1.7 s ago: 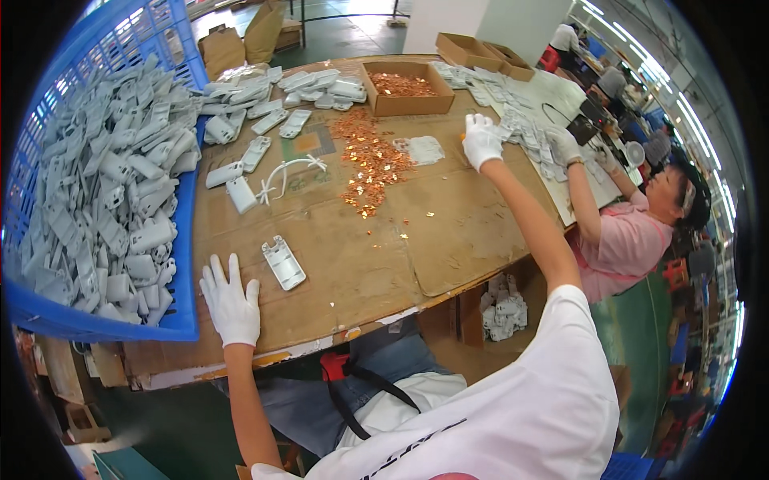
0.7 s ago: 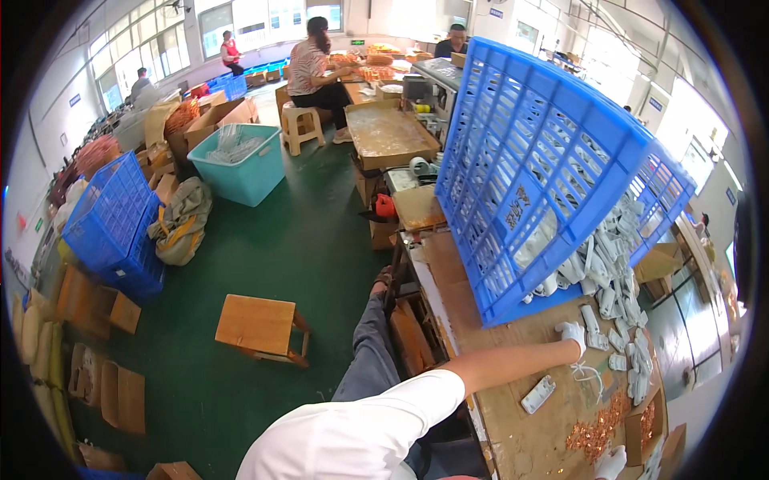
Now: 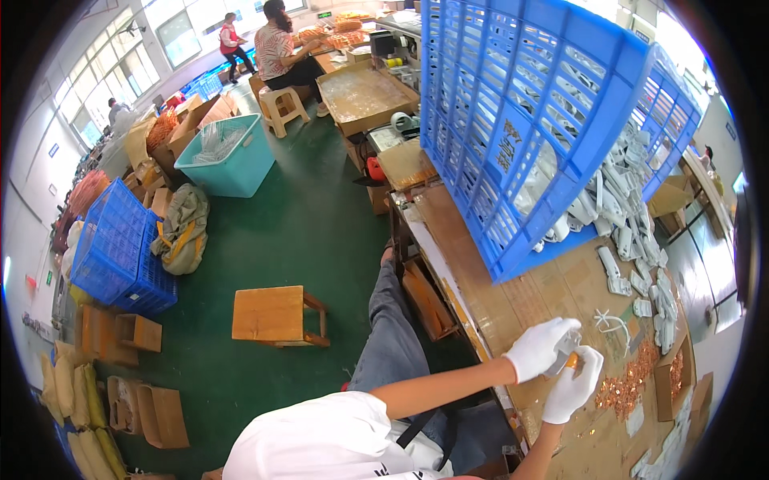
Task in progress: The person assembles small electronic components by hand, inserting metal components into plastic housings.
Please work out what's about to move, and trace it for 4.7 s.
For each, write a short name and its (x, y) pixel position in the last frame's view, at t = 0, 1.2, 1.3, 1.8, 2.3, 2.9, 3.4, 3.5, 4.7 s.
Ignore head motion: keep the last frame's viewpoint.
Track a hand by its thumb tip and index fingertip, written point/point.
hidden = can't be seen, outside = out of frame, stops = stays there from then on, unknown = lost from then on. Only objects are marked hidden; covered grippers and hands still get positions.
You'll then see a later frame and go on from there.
white plastic housing: (562, 352) (566, 358) (567, 358) (570, 360) (572, 357) (579, 362) (577, 363) (576, 361) (566, 365)
left hand: (561, 342)/(577, 322) (565, 360)/(574, 350) (563, 360)/(570, 352) (568, 358)/(574, 353) (571, 351)/(574, 345) (575, 362)/(579, 354) (573, 362)/(580, 354) (573, 362)/(578, 355) (563, 368)/(570, 359)
right hand: (575, 362)/(579, 353) (566, 366)/(568, 359) (569, 365)/(571, 360) (572, 365)/(574, 360) (572, 367)/(581, 352) (579, 372)/(583, 358) (579, 370)/(595, 352) (580, 369)/(597, 353) (545, 385)/(564, 370)

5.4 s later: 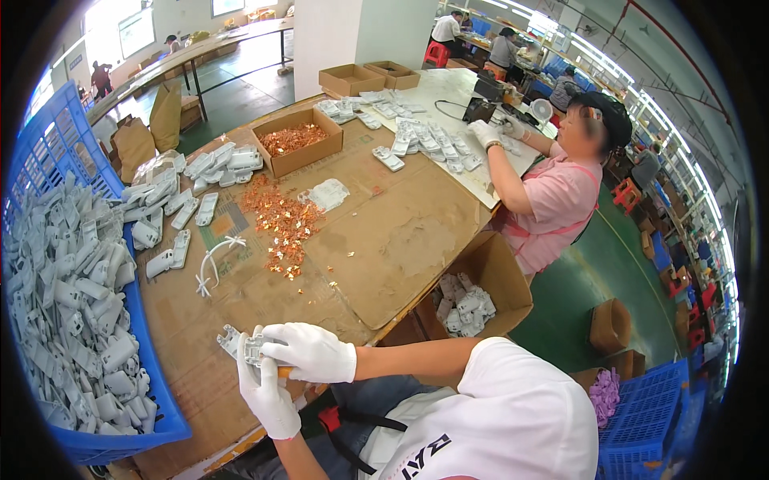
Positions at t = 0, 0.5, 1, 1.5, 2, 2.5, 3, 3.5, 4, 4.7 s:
white plastic housing: (254, 349) (249, 355) (249, 358) (250, 360) (252, 351) (250, 359) (262, 358) (263, 361) (268, 357) (290, 326)
left hand: (264, 358)/(249, 334) (261, 363)/(244, 339) (262, 364)/(245, 341) (265, 366)/(249, 342) (262, 358)/(247, 336) (272, 363)/(245, 337) (281, 366)/(250, 341) (283, 370)/(254, 343) (288, 369)/(253, 343) (312, 355)/(253, 326)
right hand: (280, 372)/(267, 351) (277, 377)/(261, 355) (277, 379)/(260, 357) (280, 380)/(261, 361) (277, 371)/(255, 356) (280, 370)/(258, 361) (302, 369)/(271, 359) (303, 373)/(270, 362) (303, 374)/(277, 360) (296, 344)/(285, 321)

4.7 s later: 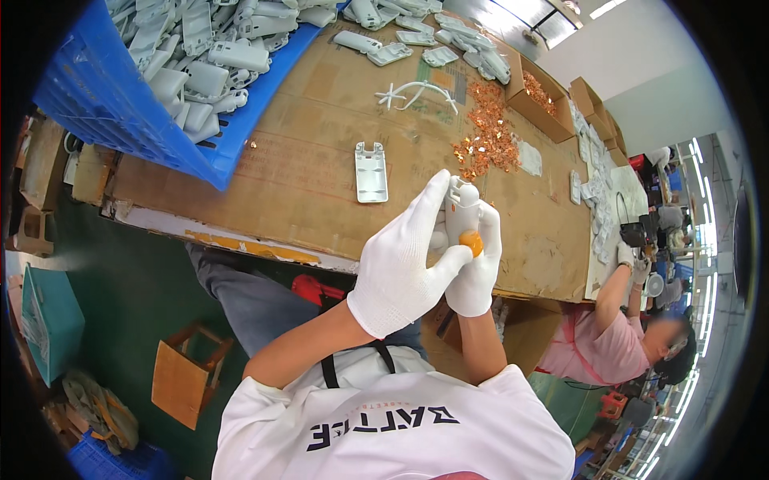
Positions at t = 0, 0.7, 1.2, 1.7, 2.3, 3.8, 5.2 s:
white plastic housing: (461, 212) (420, 209) (420, 209) (429, 217) (428, 221) (576, 187) (576, 187)
white plastic housing: (357, 42) (357, 42) (357, 42) (357, 42) (357, 42) (357, 42) (358, 116)
left hand: (450, 251)/(442, 177) (425, 238)/(408, 191) (419, 233)/(413, 182) (420, 241)/(419, 189) (425, 246)/(421, 196) (311, 135)/(310, 112) (349, 123)/(358, 92)
right hand: (453, 230)/(453, 203) (416, 242)/(416, 210) (412, 250)/(423, 213) (415, 251)/(423, 216) (406, 254)/(423, 215) (417, 75)/(413, 50) (494, 174)/(490, 164)

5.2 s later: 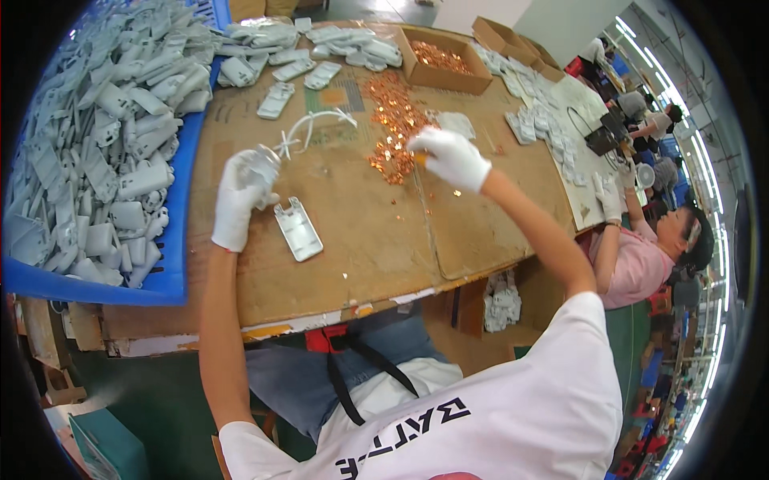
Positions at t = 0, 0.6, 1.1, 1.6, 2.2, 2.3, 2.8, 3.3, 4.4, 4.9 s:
white plastic housing: (261, 172) (240, 181) (241, 179) (251, 185) (256, 191) (256, 191) (259, 196) (264, 196) (276, 216) (273, 221)
left hand: (252, 186)/(248, 152) (245, 182)/(224, 144) (242, 168)/(228, 142) (262, 178)/(245, 151) (264, 186)/(251, 158) (264, 187)/(252, 158) (267, 194)/(256, 162) (271, 195)/(259, 165) (285, 204)/(276, 178) (291, 205)/(280, 183)
right hand: (416, 157)/(407, 149) (386, 176)/(385, 172) (397, 167)/(396, 166) (393, 170)/(394, 166) (402, 181)/(395, 178) (404, 181)/(396, 177) (409, 184)/(408, 178) (405, 189)/(400, 184) (299, 187)/(294, 174) (299, 189)/(278, 178)

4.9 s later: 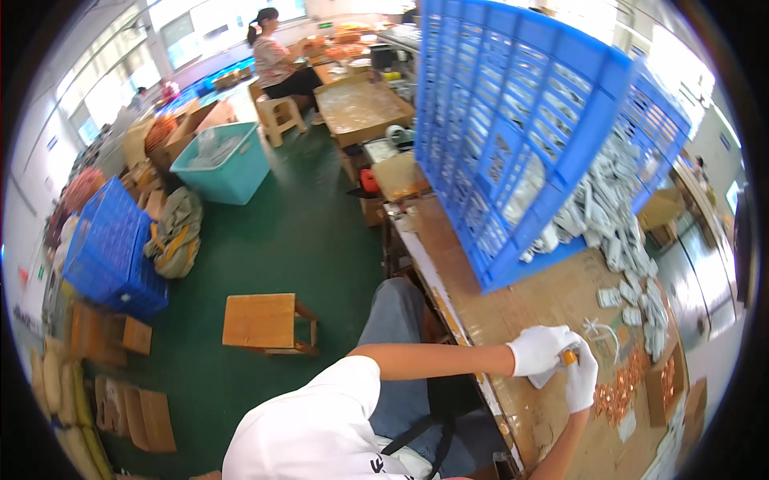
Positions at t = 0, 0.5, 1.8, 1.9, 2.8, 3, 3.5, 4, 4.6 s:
white plastic housing: (560, 352) (559, 341) (557, 350) (552, 348) (482, 442) (480, 446) (600, 477) (623, 479) (623, 479)
white plastic housing: (609, 296) (609, 296) (609, 296) (609, 296) (609, 296) (609, 296) (609, 296) (599, 299) (594, 285)
left hand: (562, 356)/(572, 342) (559, 340)/(568, 327) (556, 349)/(568, 335) (554, 352)/(566, 338) (489, 434)/(491, 429) (489, 434)/(492, 433) (586, 339)/(595, 331) (586, 313)/(593, 311) (584, 294)/(597, 280)
right hand: (568, 355)/(570, 337) (566, 342)/(570, 336) (559, 347)/(563, 340) (557, 349)/(560, 342) (490, 441)/(495, 432) (487, 445)/(495, 439) (612, 478)/(612, 478) (574, 420)/(578, 417) (578, 421)/(580, 418)

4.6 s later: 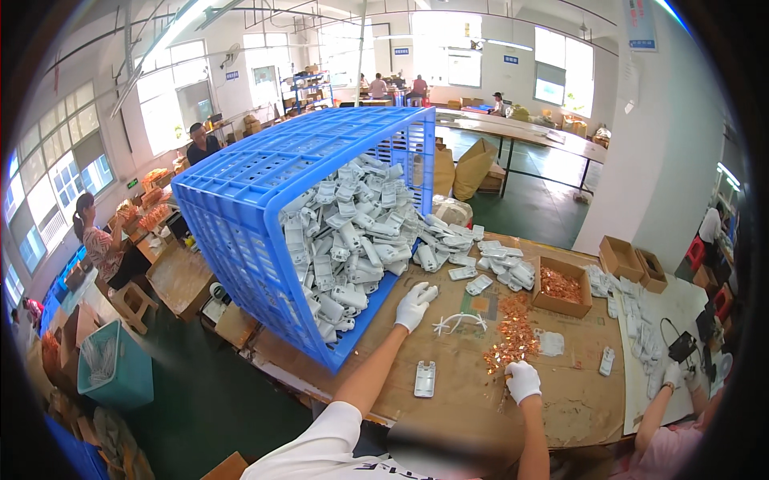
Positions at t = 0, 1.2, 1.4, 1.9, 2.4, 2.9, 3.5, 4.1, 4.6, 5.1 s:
white plastic housing: (429, 293) (414, 304) (427, 303) (416, 294) (420, 297) (403, 290) (403, 299) (423, 295) stops
left hand: (428, 303)/(430, 286) (416, 304)/(411, 286) (431, 304)/(425, 284) (414, 295)/(414, 284) (415, 290)/(413, 284) (398, 285)/(402, 284) (391, 293)/(389, 280) (416, 301)/(413, 297) (420, 302)/(424, 288) (420, 304)/(421, 291)
right hand: (510, 377)/(509, 375) (476, 345)/(473, 340) (446, 319)/(444, 314) (421, 290)/(423, 285) (422, 291)/(422, 285) (407, 292)/(406, 283) (425, 303)/(426, 294) (434, 297)/(436, 292) (427, 300)/(429, 294) (427, 298)/(435, 293)

